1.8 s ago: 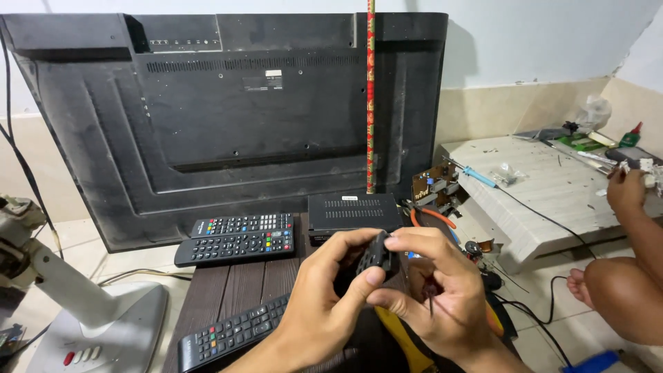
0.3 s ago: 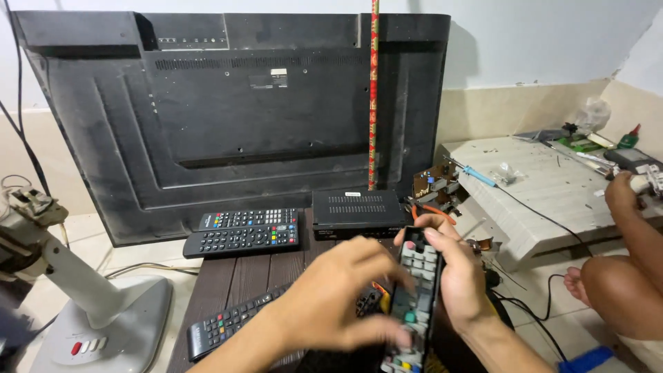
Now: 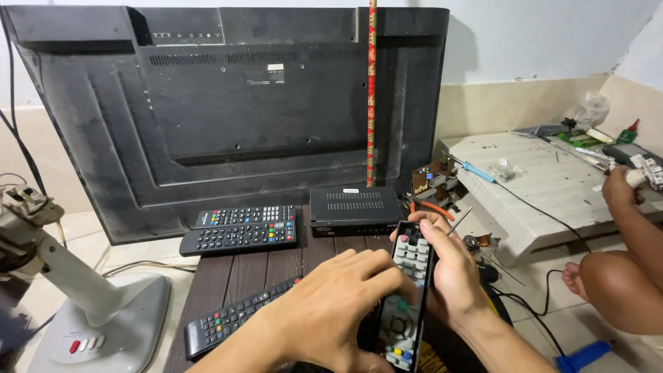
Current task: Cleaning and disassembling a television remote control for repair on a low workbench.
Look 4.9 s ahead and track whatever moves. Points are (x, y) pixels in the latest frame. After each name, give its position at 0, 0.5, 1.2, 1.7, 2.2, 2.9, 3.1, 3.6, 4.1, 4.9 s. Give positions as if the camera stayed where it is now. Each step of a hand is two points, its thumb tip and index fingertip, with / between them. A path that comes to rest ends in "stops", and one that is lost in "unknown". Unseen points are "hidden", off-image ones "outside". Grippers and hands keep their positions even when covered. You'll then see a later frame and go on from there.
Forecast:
grey rubber remote keypad: (405, 298) (385, 272) (335, 212) (313, 235) (336, 269) (381, 282) (387, 281) (380, 331) (388, 314) (411, 318)
black remote back shell: (408, 297) (381, 288) (321, 339) stops
small red-handled screwdriver: (457, 224) (430, 243) hidden (423, 361) hidden hidden hidden hidden hidden hidden
left hand: outside/(406, 298) (357, 304)/(364, 291) (325, 229)/(319, 223) (315, 249)/(320, 226) (324, 304)/(323, 253) (386, 323)/(349, 230) (386, 336)/(355, 240) (383, 357)/(351, 246) outside/(360, 262) outside/(382, 273)
right hand: (429, 225)/(412, 219) (423, 225)/(410, 219) (383, 268)/(380, 259) outside/(353, 365) (420, 372)/(420, 326) (481, 302)/(469, 276) (444, 340)/(435, 306) (456, 347)/(452, 320) (496, 300)/(499, 278) (468, 287)/(480, 276)

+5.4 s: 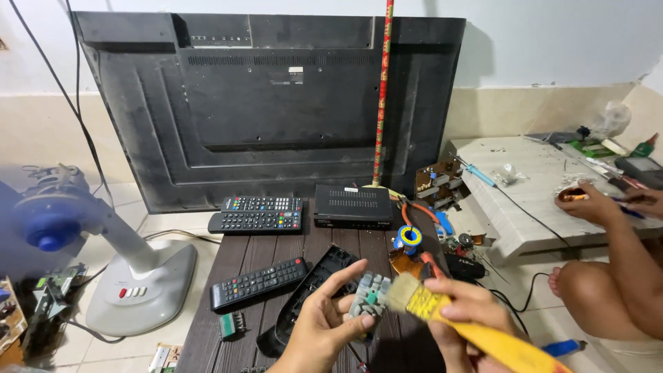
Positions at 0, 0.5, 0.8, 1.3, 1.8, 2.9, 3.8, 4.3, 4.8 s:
grey rubber remote keypad: (370, 298) (378, 295) (379, 294) (370, 307) (377, 301) (362, 296) (372, 272) (377, 285) (373, 274)
yellow paintbrush with red tip: (471, 329) (447, 308) (444, 301) (493, 298) (441, 301) (414, 344) (436, 295) (451, 286) (415, 311)
left hand: (372, 323)/(365, 264) (375, 334)/(371, 267) (375, 336)/(366, 272) (367, 334)/(353, 273) (376, 334)/(380, 299) (369, 330)/(373, 302) (375, 297)/(382, 263) (372, 301)/(377, 264) (371, 302)/(367, 261)
right hand: (435, 321)/(453, 311) (405, 299)/(413, 299) (405, 305)/(412, 297) (446, 292)/(458, 293) (395, 318)/(396, 307) (380, 362)/(376, 332) (399, 296)/(392, 273) (414, 276)/(412, 260) (385, 312)/(380, 292)

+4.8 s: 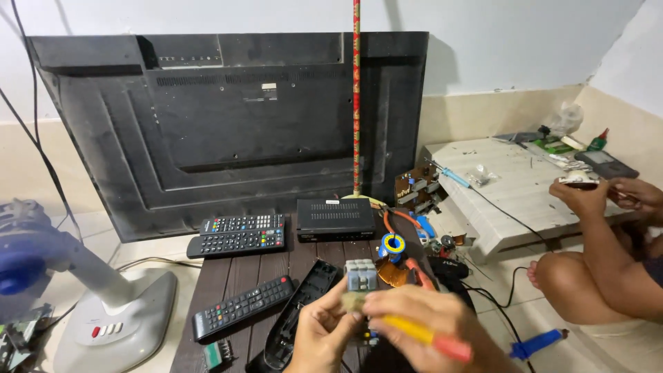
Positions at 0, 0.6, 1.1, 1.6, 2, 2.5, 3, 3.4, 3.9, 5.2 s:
grey rubber remote keypad: (362, 290) (360, 293) (356, 306) (349, 296) (355, 295) (357, 293) (358, 303) (362, 310) (371, 332) (353, 325)
yellow paintbrush with red tip: (406, 325) (474, 309) (418, 343) (405, 332) (417, 347) (384, 342) (414, 290) (406, 274) (439, 235) (403, 334)
left hand: (361, 318)/(355, 277) (361, 322)/(353, 275) (346, 297)/(364, 285) (341, 296)/(358, 281) (363, 319)/(363, 273) (361, 326)/(364, 289) (366, 329)/(378, 307) (363, 336)/(377, 316) (370, 340)/(366, 282) (355, 319)/(366, 288)
right hand: (376, 330)/(370, 310) (432, 323)/(427, 305) (387, 344)/(381, 324) (378, 338)/(376, 321) (391, 338)/(391, 325) (357, 335)/(354, 318) (385, 288)/(387, 279) (379, 272)/(379, 276) (404, 235)/(410, 238) (360, 335)/(373, 321)

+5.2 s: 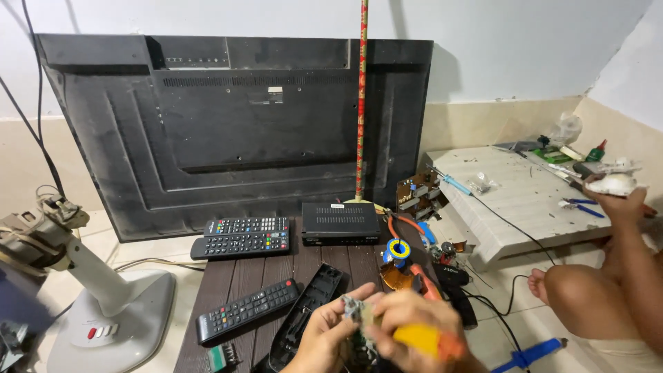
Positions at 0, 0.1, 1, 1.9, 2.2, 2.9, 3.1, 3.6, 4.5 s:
grey rubber remote keypad: (357, 326) (366, 317) (356, 288) (347, 289) (341, 291) (344, 287) (349, 293) (350, 282) (353, 289)
yellow paintbrush with red tip: (412, 336) (432, 307) (424, 323) (406, 316) (411, 297) (395, 351) (396, 325) (406, 340) (398, 353)
left hand: (359, 320)/(370, 290) (362, 315)/(380, 299) (347, 299)/(370, 293) (331, 282)/(352, 267) (326, 284)/(348, 272) (330, 285)/(352, 273) (331, 284)/(352, 271) (342, 293)/(364, 277) (341, 296)/(368, 281)
right hand: (368, 336)/(381, 323) (388, 290)/(396, 291) (373, 313)/(381, 301) (376, 324)/(374, 316) (389, 288)/(389, 273) (379, 353)/(357, 346) (392, 354)/(377, 347) (379, 337)/(372, 331) (373, 355)/(370, 338)

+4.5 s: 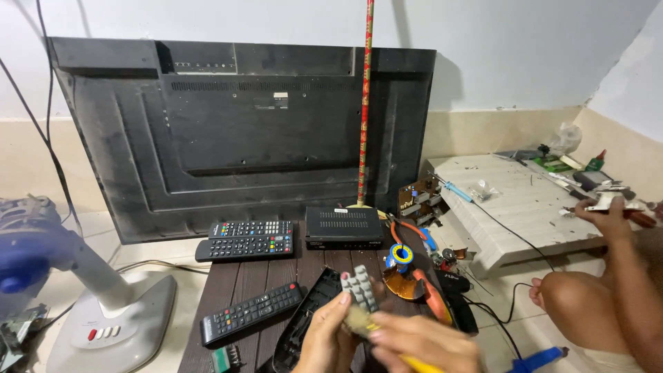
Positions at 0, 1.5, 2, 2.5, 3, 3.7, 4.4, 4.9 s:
grey rubber remote keypad: (358, 292) (351, 290) (336, 316) (339, 322) (318, 304) (325, 311) (303, 282) (310, 291)
black remote back shell: (301, 319) (301, 319) (301, 319) (301, 319) (301, 319) (301, 319) (301, 319) (343, 297)
yellow paintbrush with red tip: (404, 355) (440, 331) (386, 346) (379, 356) (361, 369) (398, 357) (403, 343) (415, 372)
left hand: (347, 299)/(373, 285) (339, 290)/(362, 278) (306, 281)/(359, 279) (305, 278)/(352, 298) (278, 269)/(327, 281) (280, 273)/(325, 290) (313, 243)/(314, 247) (318, 316)/(326, 276)
right hand: (378, 357)/(377, 339) (398, 321)/(400, 305) (352, 346)/(350, 328) (355, 360)/(350, 344) outside/(349, 367) (385, 354)/(377, 340) (392, 364)/(420, 371) outside/(402, 331)

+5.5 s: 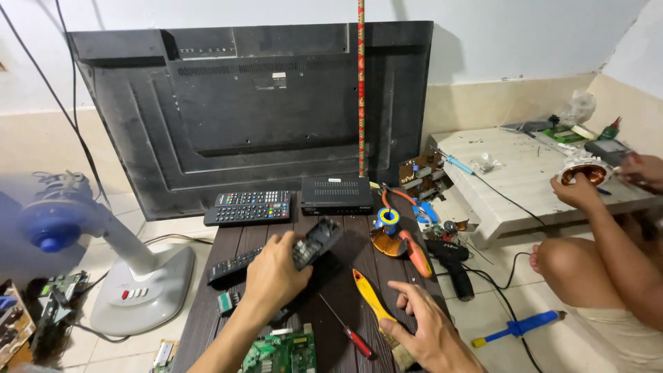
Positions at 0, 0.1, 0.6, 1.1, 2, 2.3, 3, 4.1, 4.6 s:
grey rubber remote keypad: (304, 252) (300, 246) hidden hidden (323, 255) (319, 257) (306, 280) (302, 270) (302, 279)
black remote back shell: (309, 248) (306, 238) (306, 241) (313, 235) (290, 232) stops
black remote front shell: (316, 278) (316, 278) (316, 278) (327, 255) hidden hidden (312, 276) (304, 279) (304, 286)
left hand: (304, 269)/(298, 240) (301, 261)/(297, 228) (304, 255)/(296, 219) (322, 253)/(302, 248) (330, 268)/(332, 240) (316, 271)/(322, 232) (281, 299)/(287, 280) (273, 287)/(269, 287) (273, 297)/(271, 296)
right hand: (383, 321)/(392, 287) (385, 318)/(393, 286) (382, 317)/(393, 282) (406, 313)/(390, 297) (384, 301)/(386, 275) (340, 268)/(327, 255) (337, 269)/(325, 260) (334, 269)/(328, 267) (336, 280)/(333, 279)

